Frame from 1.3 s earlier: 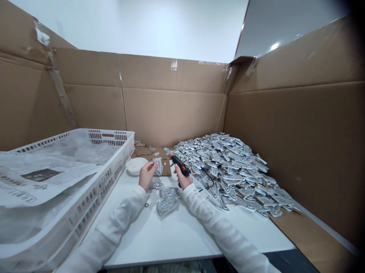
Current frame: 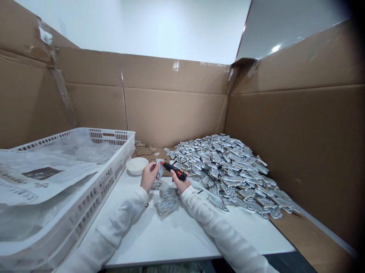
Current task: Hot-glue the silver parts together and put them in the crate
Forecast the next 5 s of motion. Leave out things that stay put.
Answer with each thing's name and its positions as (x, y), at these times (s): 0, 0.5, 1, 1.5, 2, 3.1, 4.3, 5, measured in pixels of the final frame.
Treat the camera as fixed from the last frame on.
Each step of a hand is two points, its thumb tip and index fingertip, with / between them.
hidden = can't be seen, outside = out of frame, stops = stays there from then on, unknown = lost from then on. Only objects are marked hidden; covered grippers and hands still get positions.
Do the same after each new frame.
black and orange hot glue gun: (175, 171) (176, 169) (178, 166) (232, 131) hidden (180, 163) (169, 173) (172, 169)
silver arch-shaped part: (160, 168) (159, 168) (163, 168) (221, 130) hidden hidden hidden hidden
silver arch-shaped part: (157, 185) (157, 185) (157, 185) (157, 185) (157, 185) (161, 182) (162, 177) (158, 168)
left hand: (161, 165)/(161, 165) (160, 165)/(160, 165) (162, 168)/(162, 168) (142, 164)/(142, 165) (143, 161)/(143, 161) (154, 186)/(162, 180) (164, 173)/(166, 170) (158, 169)/(158, 167)
right hand: (172, 170)/(174, 179) (173, 169)/(175, 176) (168, 172)/(169, 174) (221, 131)/(222, 130) unknown

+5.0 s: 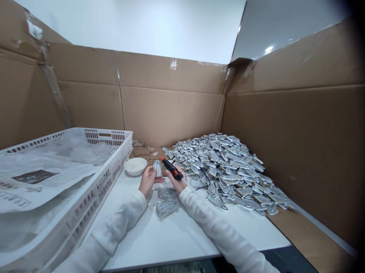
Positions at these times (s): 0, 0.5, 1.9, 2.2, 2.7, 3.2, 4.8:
black and orange hot glue gun: (172, 169) (171, 171) (180, 164) (175, 168) (171, 172) (171, 171) (227, 133)
silver arch-shaped part: (157, 168) (157, 168) (151, 163) (153, 169) (156, 171) (157, 172) hidden
left hand: (157, 169)/(157, 167) (157, 169)/(156, 166) (153, 165)/(149, 165) (155, 165)/(155, 168) (157, 168)/(158, 170) (158, 168)/(159, 170) (139, 165)/(139, 166)
right hand: (167, 171)/(167, 172) (167, 172)/(167, 177) (177, 162)/(176, 171) (172, 167)/(172, 175) (169, 171)/(171, 182) (169, 170)/(173, 181) (214, 133)/(211, 135)

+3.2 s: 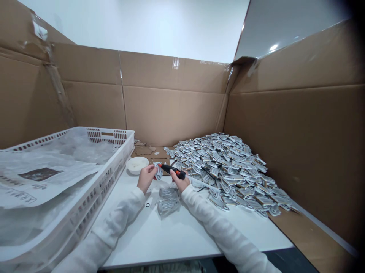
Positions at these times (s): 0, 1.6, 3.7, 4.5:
black and orange hot glue gun: (173, 171) (229, 133) (180, 171) (177, 174)
small clear plastic bag: hidden hidden (169, 181) (98, 116)
left hand: (159, 167)/(160, 169) (140, 164)/(141, 165) (168, 179)/(171, 178) (108, 125)/(121, 127)
right hand: (171, 170)/(174, 181) (216, 133)/(213, 134) (174, 173)/(177, 182) (172, 175)/(173, 183)

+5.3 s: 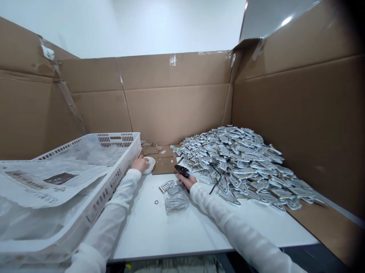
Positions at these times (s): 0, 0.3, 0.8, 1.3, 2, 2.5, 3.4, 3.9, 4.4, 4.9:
black and orange hot glue gun: (182, 171) (182, 171) (182, 165) (182, 164) (181, 165) (186, 162) (182, 163) (177, 170) stops
silver arch-shaped part: (167, 186) (167, 186) (167, 186) (167, 186) (167, 186) (170, 181) (174, 171) (164, 165) stops
small white translucent piece: hidden hidden (156, 160) (174, 171) (176, 172) (176, 168) hidden hidden hidden hidden
left hand: (149, 165)/(149, 162) (150, 161)/(150, 163) (153, 160)/(153, 161) (173, 169)/(171, 165) (143, 157)/(142, 152) (169, 181)/(169, 180) (176, 172)/(175, 172) (167, 166)/(166, 166) stops
right hand: (177, 174)/(178, 178) (178, 174)/(178, 178) (175, 169)/(176, 171) (175, 167)/(179, 173) (176, 168)/(176, 173) (180, 164)/(182, 168) (176, 167)/(181, 168) (172, 171)/(174, 175) (173, 170)/(172, 171) (174, 170)/(175, 174)

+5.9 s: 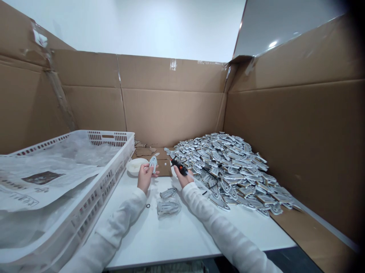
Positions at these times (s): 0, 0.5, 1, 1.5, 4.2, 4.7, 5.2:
black and orange hot glue gun: (180, 168) (175, 169) (173, 172) (171, 174) (250, 147) (221, 142) (183, 162)
silver arch-shaped part: (153, 164) (155, 165) (156, 172) (159, 175) hidden hidden hidden
small white translucent piece: hidden hidden hidden hidden hidden (167, 163) (174, 168)
left hand: (155, 165)/(152, 166) (156, 167)/(155, 166) (158, 167)/(154, 167) (160, 168)/(159, 167) (142, 164)/(140, 167) (165, 166)/(165, 168) (172, 186)/(168, 183)
right hand: (174, 167)/(175, 174) (171, 170)/(172, 174) (169, 172)/(170, 178) (167, 174)/(171, 179) (242, 140)/(244, 142) (209, 142)/(211, 143) (176, 165)/(178, 168)

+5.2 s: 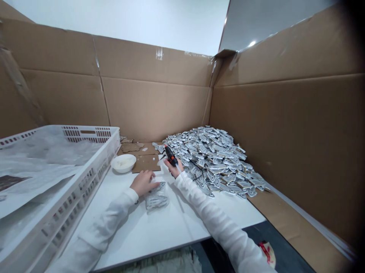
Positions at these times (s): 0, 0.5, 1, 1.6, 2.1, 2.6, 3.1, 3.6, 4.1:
black and orange hot glue gun: (171, 156) (168, 161) (162, 168) (159, 172) (162, 166) stops
silver arch-shaped part: (158, 187) (159, 186) (153, 169) (152, 172) (147, 165) stops
left hand: (160, 181)/(157, 178) (158, 185)/(154, 187) (156, 170)/(153, 164) (153, 168)/(154, 163) (150, 164)/(148, 162) stops
right hand: (164, 160)/(166, 162) (162, 164)/(164, 167) (159, 172)/(160, 172) (159, 173)/(160, 176) (156, 170)/(161, 171) (156, 170)/(161, 175) (158, 169)/(158, 173) stops

